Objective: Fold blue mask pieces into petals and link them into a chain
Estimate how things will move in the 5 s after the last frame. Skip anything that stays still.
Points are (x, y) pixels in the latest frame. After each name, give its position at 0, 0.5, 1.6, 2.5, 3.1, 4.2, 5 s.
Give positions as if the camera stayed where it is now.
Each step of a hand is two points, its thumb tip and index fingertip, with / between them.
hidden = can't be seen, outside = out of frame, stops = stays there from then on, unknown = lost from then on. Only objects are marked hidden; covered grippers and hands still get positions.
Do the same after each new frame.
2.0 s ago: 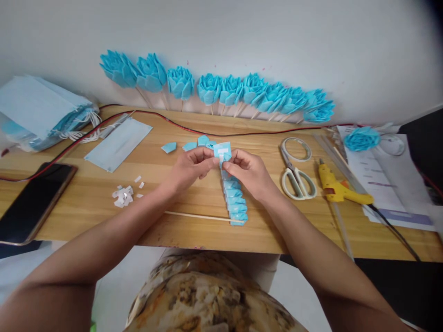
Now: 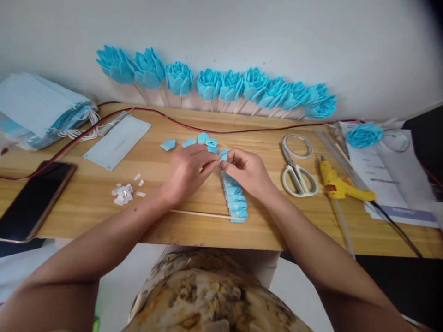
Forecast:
left hand: (218, 159)/(218, 165) (215, 160)/(216, 168) (131, 163)/(135, 168) (126, 178)/(127, 179) (125, 181)/(128, 178) (71, 122)/(101, 137) (125, 160)/(132, 150)

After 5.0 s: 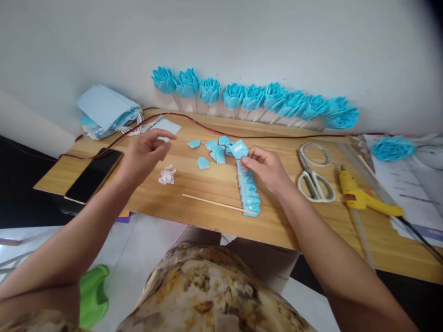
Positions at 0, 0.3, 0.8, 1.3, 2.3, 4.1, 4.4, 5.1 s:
left hand: (165, 150)/(170, 144) (122, 199)/(120, 189) (132, 195)/(131, 185) (127, 187)/(127, 188) (128, 183)/(126, 187) unknown

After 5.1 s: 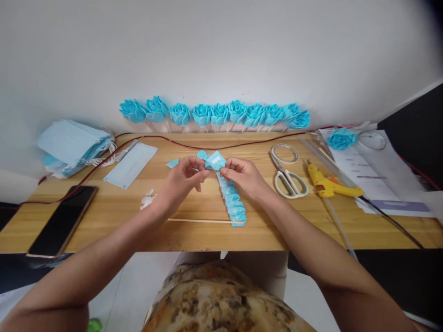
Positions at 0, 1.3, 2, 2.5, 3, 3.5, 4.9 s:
left hand: (210, 172)/(204, 169) (217, 164)/(213, 171) (220, 165)/(218, 172) (218, 170)/(214, 174) (220, 169)/(215, 174) stops
right hand: (219, 170)/(225, 175) (226, 166)/(224, 160) (225, 168)/(218, 167) (222, 170)/(217, 171) (222, 166)/(220, 156) (222, 171)/(218, 156) (222, 172)/(216, 159)

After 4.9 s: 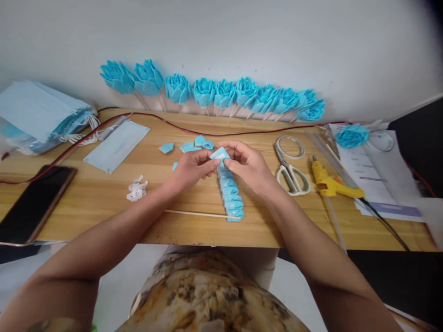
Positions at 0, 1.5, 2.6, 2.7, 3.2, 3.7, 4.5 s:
left hand: (223, 162)/(215, 168) (218, 152)/(210, 161) (216, 156)/(216, 159) (215, 156)/(216, 159) (211, 158)/(214, 163) (211, 159)/(213, 165) (215, 158)/(215, 163)
right hand: (222, 162)/(217, 147) (226, 156)/(226, 163) (224, 160)/(222, 164) stops

